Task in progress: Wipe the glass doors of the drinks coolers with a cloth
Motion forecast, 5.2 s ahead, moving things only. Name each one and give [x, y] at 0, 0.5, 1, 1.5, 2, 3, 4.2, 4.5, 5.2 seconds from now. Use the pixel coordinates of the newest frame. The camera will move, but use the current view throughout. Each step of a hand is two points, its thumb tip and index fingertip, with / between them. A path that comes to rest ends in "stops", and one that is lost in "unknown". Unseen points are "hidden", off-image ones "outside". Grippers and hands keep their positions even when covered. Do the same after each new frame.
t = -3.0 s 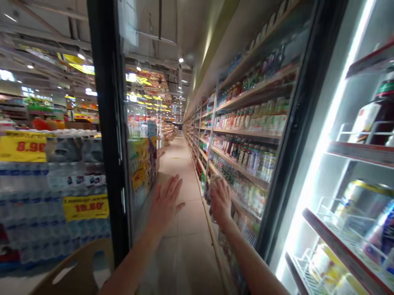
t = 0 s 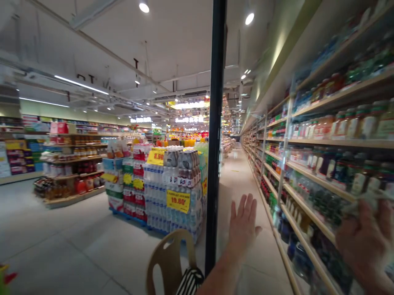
crumpled pale cleaning cloth: hidden [330, 205] [306, 209] outside outside [338, 201] [253, 185] [243, 183] [246, 180]
left hand: [263, 230]/[255, 202] [259, 223]/[253, 200] [256, 216]/[257, 198] [282, 222]/[276, 199] [278, 219]/[275, 198] [282, 221]/[278, 199] [257, 203]/[264, 191] [246, 204]/[254, 193] [243, 194]/[254, 183]

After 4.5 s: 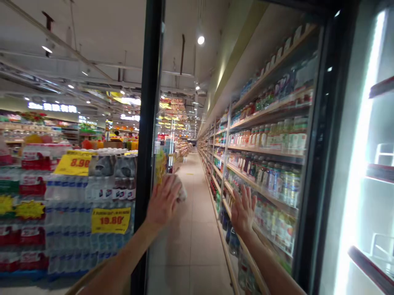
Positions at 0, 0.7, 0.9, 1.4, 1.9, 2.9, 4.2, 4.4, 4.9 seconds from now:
crumpled pale cleaning cloth: [179, 189] [181, 186] [194, 194] [204, 187] [200, 158] [212, 169] [204, 185] [183, 157] [213, 168]
left hand: [180, 210]/[188, 197] [178, 200]/[187, 188] [189, 195]/[196, 181] [204, 193]/[205, 177] [211, 180]/[214, 167] [216, 184]/[222, 173] [195, 185]/[202, 172] [194, 173]/[195, 159] [206, 169]/[213, 157]

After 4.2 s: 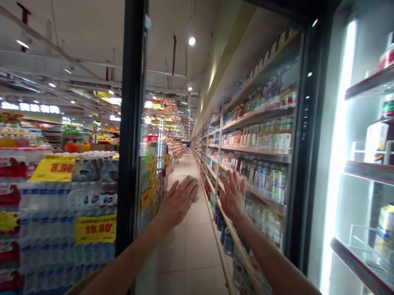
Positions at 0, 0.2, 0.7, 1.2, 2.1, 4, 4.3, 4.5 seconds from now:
crumpled pale cleaning cloth: [193, 188] [172, 159] [202, 170] [185, 145] [193, 191] hidden hidden [270, 177]
left hand: [184, 188]/[191, 175] [183, 176]/[183, 161] [195, 172]/[202, 159] [195, 161]/[196, 145] [183, 190]/[192, 177] [183, 201]/[177, 171] [180, 199]/[175, 173] [177, 195]/[172, 177]
right hand: [222, 190]/[221, 176] [221, 190]/[221, 176] [220, 190]/[220, 175] [221, 190]/[221, 176] [221, 189]/[220, 175] [192, 185]/[197, 172] unknown

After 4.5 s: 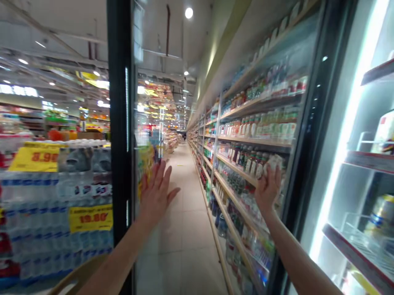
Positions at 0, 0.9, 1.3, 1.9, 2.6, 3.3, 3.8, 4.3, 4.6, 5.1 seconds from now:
crumpled pale cleaning cloth: [274, 166] [253, 193] [270, 199] [238, 231] [214, 245] [211, 235] [210, 229] [174, 250] [206, 243] [244, 269]
left hand: [175, 187]/[169, 167] [162, 228]/[161, 217] [157, 246]/[155, 237] [165, 283]/[156, 274] [164, 294]/[158, 285] unknown
right hand: [252, 178]/[254, 166] [239, 203]/[243, 191] [250, 209]/[254, 198] [245, 245]/[243, 234] [214, 258]/[215, 242] unknown

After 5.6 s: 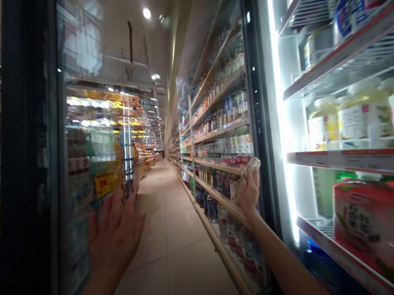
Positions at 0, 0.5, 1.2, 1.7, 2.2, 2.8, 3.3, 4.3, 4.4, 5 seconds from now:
crumpled pale cleaning cloth: [251, 168] [232, 180] [254, 188] [247, 197] [177, 200] [177, 227] [136, 225] [142, 257] [142, 273] [164, 227]
left hand: [141, 213]/[132, 195] [141, 212]/[132, 195] [140, 216]/[133, 198] [173, 223]/[165, 208] [193, 220]/[191, 201] [167, 229]/[173, 213] [138, 237]/[145, 219] [135, 261]/[146, 245] [135, 269]/[149, 253] [156, 229]/[166, 215]
right hand: [240, 182]/[240, 169] [229, 199]/[227, 184] [236, 203]/[240, 188] [239, 212]/[242, 197] [198, 220]/[199, 199] [198, 205]/[200, 190] [199, 205]/[200, 190] unknown

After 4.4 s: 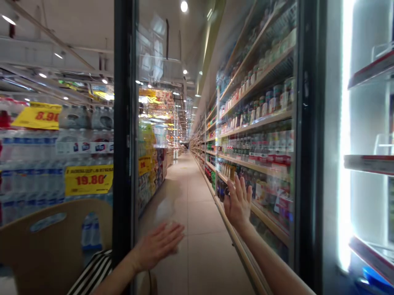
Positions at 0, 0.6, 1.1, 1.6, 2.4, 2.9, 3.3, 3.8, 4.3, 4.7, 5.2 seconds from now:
crumpled pale cleaning cloth: [177, 236] [196, 205] [177, 194] [176, 176] [197, 194] [179, 174] [163, 176] [169, 186] [195, 198] [196, 187] [210, 195]
left hand: [172, 231]/[183, 223] [188, 205]/[197, 196] [173, 196]/[181, 186] [182, 190]/[185, 177] [191, 195]/[199, 183] [183, 190]/[188, 174] [165, 189]/[167, 175] [167, 197]/[174, 184] [188, 197]/[198, 187] [192, 195]/[200, 183] [202, 198]/[210, 186]

